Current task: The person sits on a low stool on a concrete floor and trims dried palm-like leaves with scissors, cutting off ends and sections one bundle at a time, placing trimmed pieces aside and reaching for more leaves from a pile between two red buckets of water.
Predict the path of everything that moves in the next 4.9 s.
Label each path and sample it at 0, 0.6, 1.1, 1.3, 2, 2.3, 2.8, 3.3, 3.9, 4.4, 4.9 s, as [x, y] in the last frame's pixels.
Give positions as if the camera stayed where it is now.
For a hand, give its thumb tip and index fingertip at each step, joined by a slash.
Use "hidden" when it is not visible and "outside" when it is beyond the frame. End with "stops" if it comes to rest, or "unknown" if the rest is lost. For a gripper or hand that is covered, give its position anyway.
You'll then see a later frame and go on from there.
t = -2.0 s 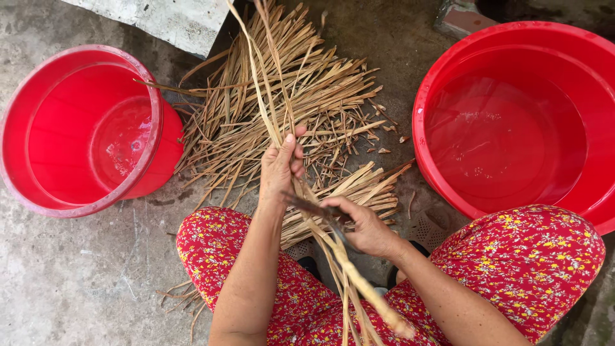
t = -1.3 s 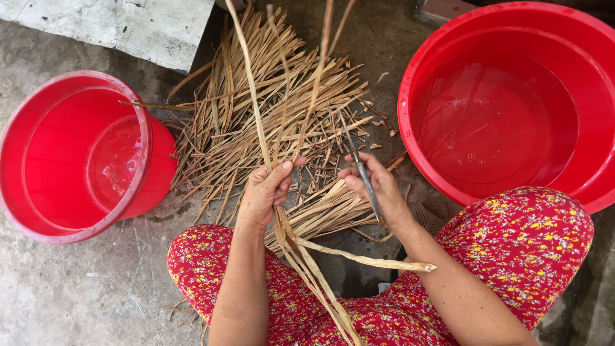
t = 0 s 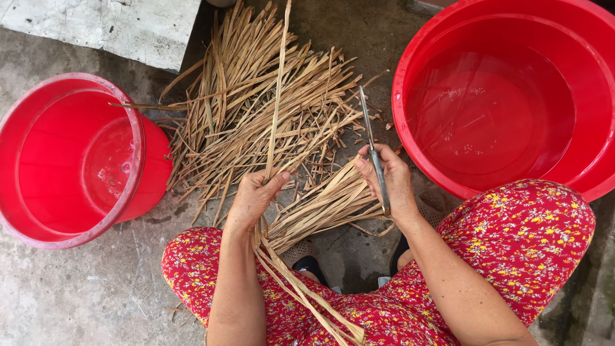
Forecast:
large metal scissors: [373, 150] [354, 159] [365, 157] [362, 153] [388, 133] [378, 141] [408, 127] [439, 88] [428, 105] [418, 101] [405, 95]
bundle of long dried leaves: [260, 207] [264, 207] [260, 206] [262, 205] [267, 218] [265, 226] [187, 148] [212, 77] [273, 141] hidden hidden
left hand: [288, 176]/[292, 176] [294, 177]/[293, 183] [285, 180]/[288, 180] [290, 184]/[294, 183] [295, 221]/[300, 214] [289, 225]/[296, 217] [165, 132]/[186, 130] [134, 90]/[138, 69] [274, 142]/[274, 147] [326, 203]/[320, 196] [303, 177]/[295, 170]
right hand: [355, 164]/[360, 155] [342, 178]/[347, 167] [355, 162]/[353, 159] [350, 165]/[349, 163] [378, 137]/[372, 134] [370, 149]/[365, 156] [404, 142]/[391, 140] [433, 102]/[418, 103] [417, 120]/[406, 119] [405, 115]/[396, 114] [394, 105]/[384, 106]

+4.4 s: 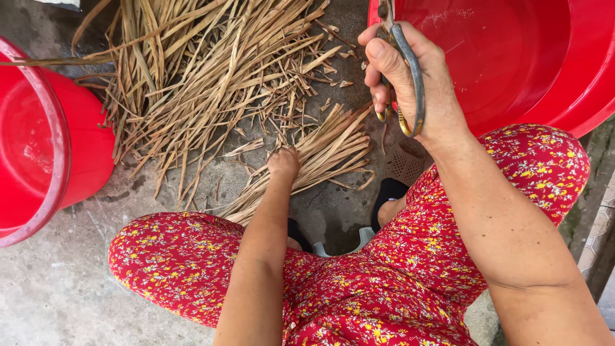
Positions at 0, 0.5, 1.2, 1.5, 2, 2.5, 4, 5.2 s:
large metal scissors: [388, 24] [373, 16] [361, 12] [330, 39] [377, 7] [368, 5] [324, 53] [344, 78]
bundle of long dried leaves: hidden [274, 108] [316, 88] [295, 83] [297, 94] [315, 103] [303, 121] [261, 134]
left hand: [298, 152]/[291, 146] [269, 128]/[259, 120] [309, 134]/[309, 124] [305, 107]/[303, 93] [305, 115]/[309, 107] [316, 125]/[325, 124] [300, 101]/[313, 86] [280, 119]/[291, 116]
right hand: [373, 44]/[363, 43] [359, 32]/[349, 34] [326, 60]/[332, 26] [307, 90]/[312, 49] [339, 56]/[349, 15] [334, 50]/[346, 12] [306, 93]/[313, 53] [345, 122]/[333, 71]

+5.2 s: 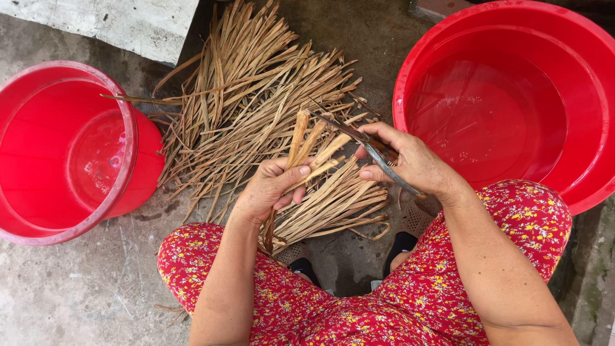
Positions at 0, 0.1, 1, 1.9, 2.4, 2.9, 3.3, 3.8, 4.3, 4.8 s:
large metal scissors: [363, 141] [361, 143] [368, 153] [354, 128] [462, 70] [537, 70] [438, 79] [380, 135] [357, 135] [346, 144]
bundle of long dried leaves: [288, 178] [291, 179] [301, 187] [310, 170] [369, 143] [409, 104] [339, 139] [225, 138] [275, 135] [285, 146]
left hand: [306, 168]/[316, 166] [309, 172]/[319, 171] [319, 185]/[330, 186] [328, 167]/[335, 154] [342, 179]/[338, 173] [318, 159]/[323, 148] [263, 124]/[276, 117] [214, 121]/[226, 106] [281, 137]/[292, 125] [297, 152]/[301, 137]
right hand: [361, 176]/[355, 135] [361, 179]/[356, 137] [365, 186]/[360, 143] [339, 162]/[344, 129] [416, 93]/[437, 71] [478, 81]/[509, 60] [403, 121]/[412, 95] [375, 160]/[378, 131] [351, 164]/[354, 130] [340, 169]/[348, 138]

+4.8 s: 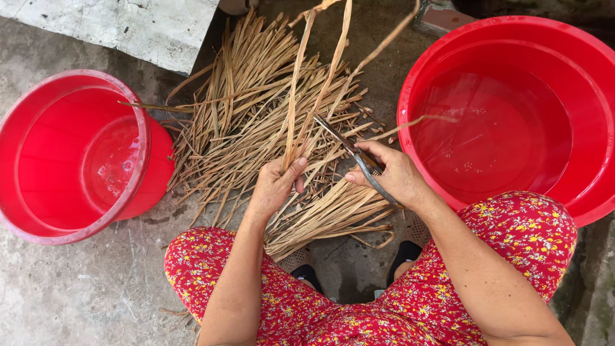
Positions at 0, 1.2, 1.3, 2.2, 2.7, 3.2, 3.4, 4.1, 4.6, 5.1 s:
large metal scissors: [354, 154] [370, 161] [366, 163] [396, 132] [366, 150] [387, 139] [414, 124] [389, 147] [385, 154] [381, 159]
bundle of long dried leaves: [293, 154] [225, 158] [221, 162] [229, 176] [223, 185] [241, 185] [243, 189] [244, 186] [240, 183] [235, 177]
left hand: [305, 161]/[309, 146] [239, 152]/[252, 153] [235, 155]/[247, 157] [247, 190]/[257, 190] [239, 201]/[251, 203] [253, 199]/[256, 195] [253, 200]/[248, 203] [244, 192]/[248, 186] [239, 188]/[241, 179] [227, 184]/[233, 165]
right hand: [347, 178]/[355, 148] [362, 174]/[358, 171] [358, 172]/[353, 170] [387, 132]/[381, 139] [358, 158]/[360, 167] [381, 155]/[374, 146] [396, 144]/[405, 126] [381, 168]/[399, 150] [379, 172]/[373, 155] [377, 183]/[386, 165]

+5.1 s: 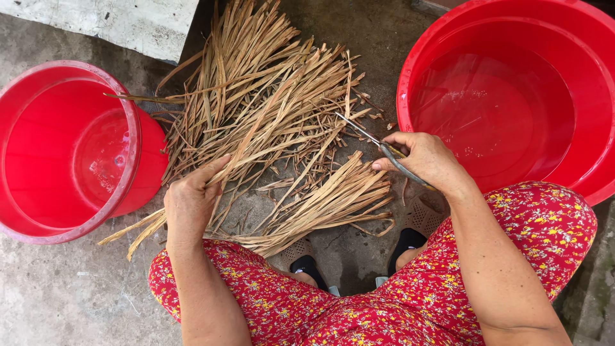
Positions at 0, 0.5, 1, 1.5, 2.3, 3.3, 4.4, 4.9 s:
large metal scissors: [380, 145] [379, 145] [370, 136] [385, 126] [418, 115] [409, 118] [410, 99] [384, 116]
bundle of long dried leaves: [229, 168] [230, 166] [248, 178] [246, 160] [238, 138] hidden hidden hidden
pair of wide dried leaves: hidden hidden hidden hidden hidden [315, 187] [356, 153] [346, 164]
left hand: [221, 176]/[226, 156] [218, 177]/[225, 156] [245, 185]/[254, 163] [239, 174]/[236, 156] [237, 122]/[242, 131] [322, 195]/[310, 187] [344, 192]/[349, 184] [343, 172]/[353, 167]
right hand: [375, 170]/[384, 151] [374, 167]/[381, 155] [363, 155]/[361, 142] [372, 144]/[374, 140] [398, 132]/[400, 124] [386, 134]/[392, 123] [371, 136]/[386, 104] [353, 150]/[364, 123]

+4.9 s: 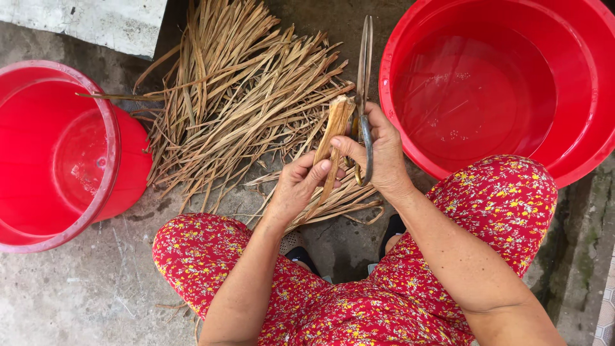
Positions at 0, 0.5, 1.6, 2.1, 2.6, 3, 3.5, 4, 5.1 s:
large metal scissors: [362, 104] [386, 95] [351, 120] [327, 142] [329, 139] [376, 102] [372, 105] [334, 131] [336, 135]
pair of wide dried leaves: [329, 154] [325, 163] [300, 156] [298, 157] [298, 157] [314, 161] [324, 160] [300, 163] [303, 162]
left hand: [326, 163]/[336, 157] [326, 162]/[335, 158] [306, 151]/[306, 143] [302, 148]/[301, 140] [304, 148]/[305, 142] [328, 157]/[328, 152] [328, 158]/[329, 147] [300, 147]/[305, 143] [303, 144]/[309, 146]
right hand: [335, 139]/[344, 112] [351, 126]/[364, 99] [332, 145]/[338, 114] [313, 169]/[320, 134] [320, 161]/[322, 150] [344, 136]/[360, 106] [344, 134]/[354, 109] [318, 161]/[333, 122] [320, 154]/[326, 137]

